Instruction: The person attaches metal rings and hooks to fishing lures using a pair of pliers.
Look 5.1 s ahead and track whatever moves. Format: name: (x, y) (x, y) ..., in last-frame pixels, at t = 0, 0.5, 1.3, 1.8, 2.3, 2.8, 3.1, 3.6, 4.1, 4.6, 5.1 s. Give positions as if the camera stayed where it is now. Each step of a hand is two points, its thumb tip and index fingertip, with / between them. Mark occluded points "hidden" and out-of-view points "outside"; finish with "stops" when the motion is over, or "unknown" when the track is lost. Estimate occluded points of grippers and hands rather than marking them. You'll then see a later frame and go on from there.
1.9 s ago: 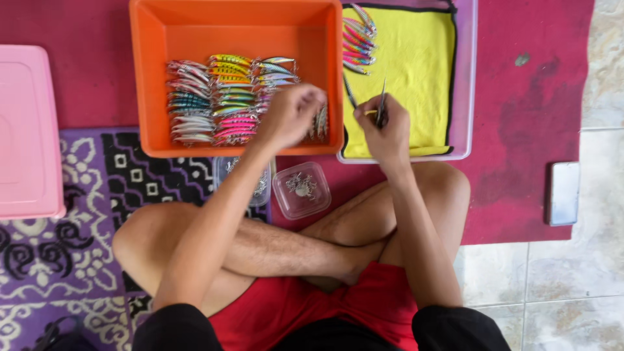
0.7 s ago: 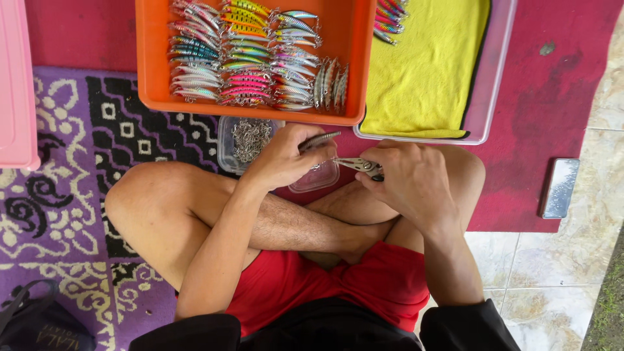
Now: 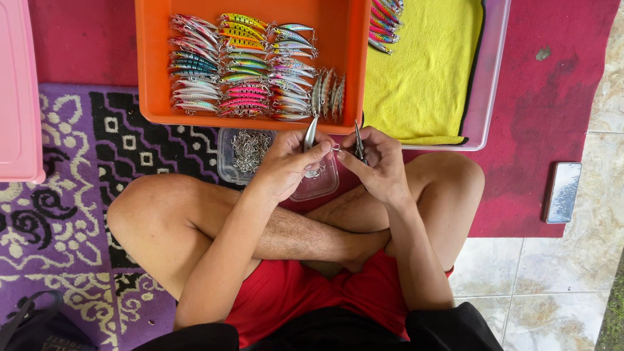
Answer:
black-handled pliers: (360, 149) (362, 158) (362, 167) (363, 171) (366, 172) (367, 170) (366, 169) (368, 170) (365, 174) (362, 174) (341, 192)
silver minnow lure: (310, 135) (308, 135) (309, 139) (309, 143) (307, 146) (308, 146) (307, 147) (307, 147) (309, 144) (303, 141) (304, 143)
small metal split ring: (336, 148) (341, 153) (339, 153) (343, 155) (345, 156) (344, 157) (344, 157) (345, 157) (346, 159) (342, 160) (336, 170)
left hand: (332, 146)/(334, 143) (334, 150)/(330, 136) (338, 155)/(334, 136) (344, 158)/(338, 138) (344, 158)/(336, 138) (344, 158)/(336, 138) (345, 159)/(337, 138) (345, 158)/(336, 139) (347, 162)/(332, 135) (342, 165)/(328, 132) (337, 178)/(334, 134)
right hand: (335, 154)/(343, 142) (340, 153)/(348, 154) (340, 154)/(349, 162) (338, 156)/(352, 164) (339, 158)/(357, 166) (341, 158)/(357, 167) (339, 159)/(355, 166) (343, 159)/(359, 166) (340, 159)/(356, 168) (336, 170)/(350, 167) (345, 189)/(325, 211)

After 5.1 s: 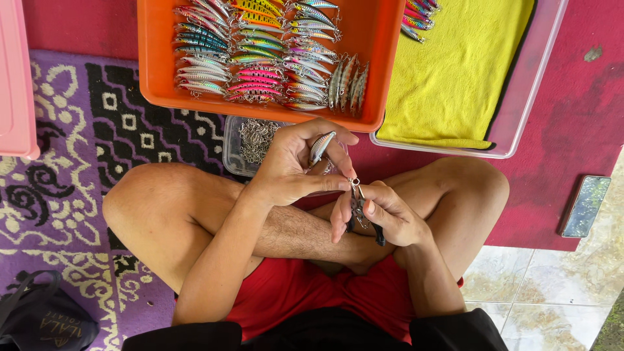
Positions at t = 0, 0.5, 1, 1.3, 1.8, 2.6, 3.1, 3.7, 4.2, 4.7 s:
black-handled pliers: (359, 208) (361, 210) (358, 204) (358, 203) (357, 203) (365, 167) (361, 168) (368, 162) (363, 158) (354, 154)
silver minnow lure: (321, 147) (319, 147) (323, 149) (324, 149) (325, 148) (337, 151) (333, 153) (339, 152) (333, 152) (339, 146)
small metal split ring: (355, 181) (351, 182) (353, 182) (353, 181) (353, 181) (366, 143) (361, 143) (361, 144) (357, 141) (353, 137)
left hand: (356, 191)/(356, 139) (351, 189)/(356, 139) (354, 190)/(361, 139) (354, 190)/(362, 139) (353, 190)/(361, 141) (351, 149)/(366, 136) (347, 146)/(362, 137) (349, 145)/(366, 134) (344, 142)/(361, 133) (341, 143)/(358, 130)
right hand: (364, 207)/(338, 225) (367, 207)/(342, 226) (363, 197)/(342, 220) (360, 195)/(339, 220) (360, 194)/(340, 219) (370, 159)/(347, 179) (365, 161)/(345, 182) (366, 165)/(366, 174) (365, 154)/(366, 180) (356, 154)/(353, 178)

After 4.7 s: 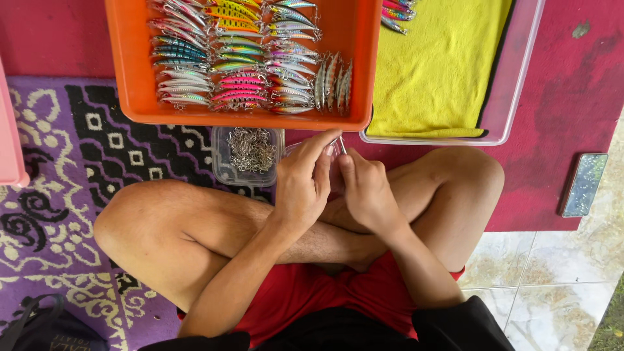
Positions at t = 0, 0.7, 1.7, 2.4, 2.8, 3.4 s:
black-handled pliers: (344, 153) (336, 148) (347, 184) (352, 188) (366, 193) (356, 154)
silver minnow lure: (326, 148) (320, 144) (269, 135) (300, 154) (310, 167) (305, 157)
small metal split ring: hidden hidden hidden (317, 179) (328, 180) (333, 161)
left hand: (328, 145)/(343, 130) (319, 146)/(325, 124) (289, 122)/(295, 110) (310, 161)/(313, 120) (327, 179)/(339, 130) (325, 163)/(324, 105)
right hand: (345, 153)/(345, 177) (336, 152)/(342, 166) (344, 197)/(349, 180) (343, 207)/(336, 186) (358, 211)/(340, 197) (336, 157)/(336, 152)

